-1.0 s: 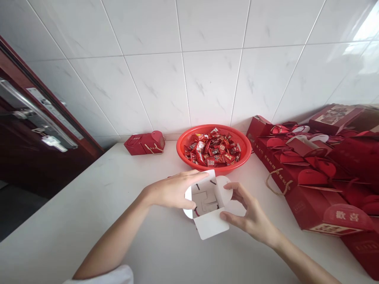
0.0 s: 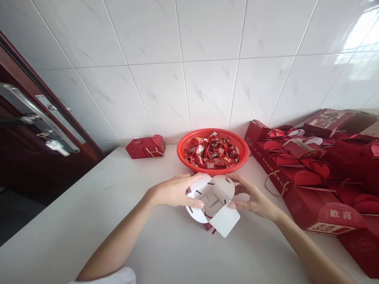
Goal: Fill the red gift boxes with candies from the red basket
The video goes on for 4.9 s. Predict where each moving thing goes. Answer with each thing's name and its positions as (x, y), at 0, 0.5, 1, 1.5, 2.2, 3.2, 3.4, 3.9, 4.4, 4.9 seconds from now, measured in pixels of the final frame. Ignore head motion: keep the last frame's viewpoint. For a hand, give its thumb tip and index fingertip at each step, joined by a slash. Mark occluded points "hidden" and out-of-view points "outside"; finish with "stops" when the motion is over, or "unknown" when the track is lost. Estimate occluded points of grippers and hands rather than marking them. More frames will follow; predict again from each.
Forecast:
right hand: (229, 204)/(223, 177) (232, 193)/(230, 175) (230, 143)/(229, 146) (225, 146)/(224, 146) (222, 148)/(222, 148) (223, 147)/(226, 149) (224, 146)/(227, 149) (227, 141)/(229, 144) stops

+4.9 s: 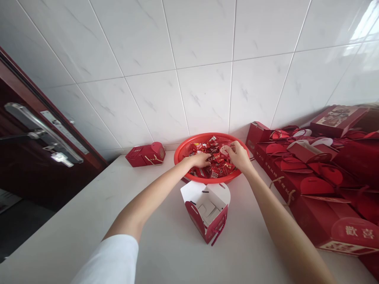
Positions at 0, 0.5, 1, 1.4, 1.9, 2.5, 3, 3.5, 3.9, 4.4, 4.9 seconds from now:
handful of red wrapped candies: (225, 150) (225, 151) (225, 150) (225, 150) (223, 146) (224, 147) (231, 145) stops
left hand: (210, 163)/(212, 160) (215, 167)/(207, 164) (215, 156)/(206, 154) (215, 149)/(212, 147) (220, 151)/(219, 148) (214, 151)/(219, 151) (223, 171)/(221, 167) (212, 157)/(213, 155) (217, 163)/(218, 164) (212, 170)/(216, 169) (213, 153)/(218, 153)
right hand: (226, 146)/(229, 149) (226, 147)/(228, 149) (226, 146)/(228, 148) (225, 146)/(228, 148) (219, 150)/(224, 148) (219, 148)/(221, 149) (226, 145)/(228, 146) stops

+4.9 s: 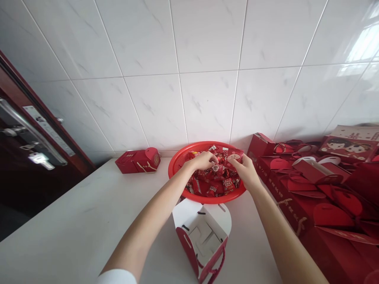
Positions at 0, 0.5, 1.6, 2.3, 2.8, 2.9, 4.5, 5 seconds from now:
red gift box with red cord handles: (203, 241) (203, 241) (203, 241) (203, 241) (203, 241) (203, 241) (209, 251) (209, 251)
handful of red wrapped candies: (234, 159) (236, 156) (244, 152) (242, 151) (242, 149) (241, 150) (208, 211) (208, 212)
left hand: (213, 165)/(219, 165) (214, 158)/(219, 158) (233, 183)/(235, 185) (231, 187)/(226, 188) (217, 162)/(215, 155) (215, 163)/(212, 154) (178, 258)/(197, 223) (180, 259)/(195, 213)
right hand: (228, 157)/(230, 159) (230, 154)/(232, 155) (238, 150)/(242, 152) (236, 152)/(238, 153) (240, 146)/(242, 151) (239, 147)/(240, 151) (205, 229)/(209, 228) unknown

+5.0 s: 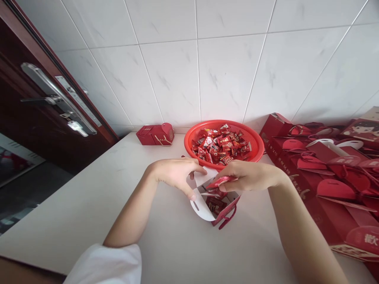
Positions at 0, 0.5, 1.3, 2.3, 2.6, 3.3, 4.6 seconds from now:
red gift box with red cord handles: (217, 204) (217, 203) (216, 203) (216, 204) (217, 204) (230, 204) (228, 205)
handful of red wrapped candies: (220, 174) (221, 175) (216, 199) (215, 200) (217, 200) (222, 202) hidden
left hand: (196, 203)/(207, 176) (195, 202)/(208, 177) (195, 203)/(206, 174) (194, 205)/(207, 176) (196, 207)/(207, 178) (216, 226)/(227, 195) (229, 203)/(227, 192)

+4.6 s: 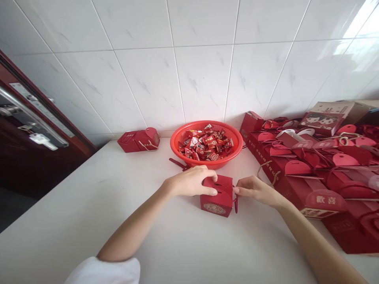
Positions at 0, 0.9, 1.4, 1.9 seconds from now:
red gift box with red cord handles: (217, 196) (220, 193) (223, 192) (225, 189)
left hand: (217, 193)/(215, 185) (216, 195)/(218, 187) (207, 175)/(217, 164) (221, 173)/(226, 157)
right hand: (232, 187)/(240, 196) (227, 191)/(222, 185) (229, 188)/(227, 185) (223, 166)/(229, 171)

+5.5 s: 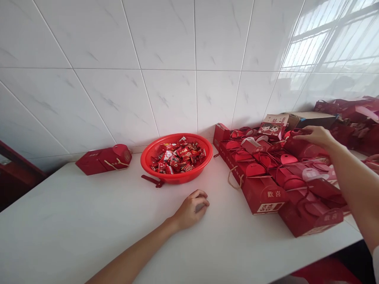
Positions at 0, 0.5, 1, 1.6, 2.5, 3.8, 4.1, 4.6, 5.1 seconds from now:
red gift box with gold cord handles: (115, 158) (115, 158) (115, 158) (113, 159) (121, 203) (182, 213) (181, 214) (187, 214) (192, 218)
left hand: (205, 207)/(210, 209) (205, 208)/(210, 210) (207, 218)/(212, 213) (121, 149)/(117, 144) (108, 201)/(114, 195) (175, 216)/(171, 223) (168, 229)/(161, 228) (172, 229)/(188, 186) (179, 248)/(186, 187)
right hand: (295, 132)/(299, 134) (297, 135)/(302, 135) (251, 134)/(249, 131) (176, 272)/(167, 277) (178, 216)/(180, 221) (183, 213)/(180, 211) (173, 230)/(168, 223) (189, 221)/(193, 196) (199, 221)/(205, 191)

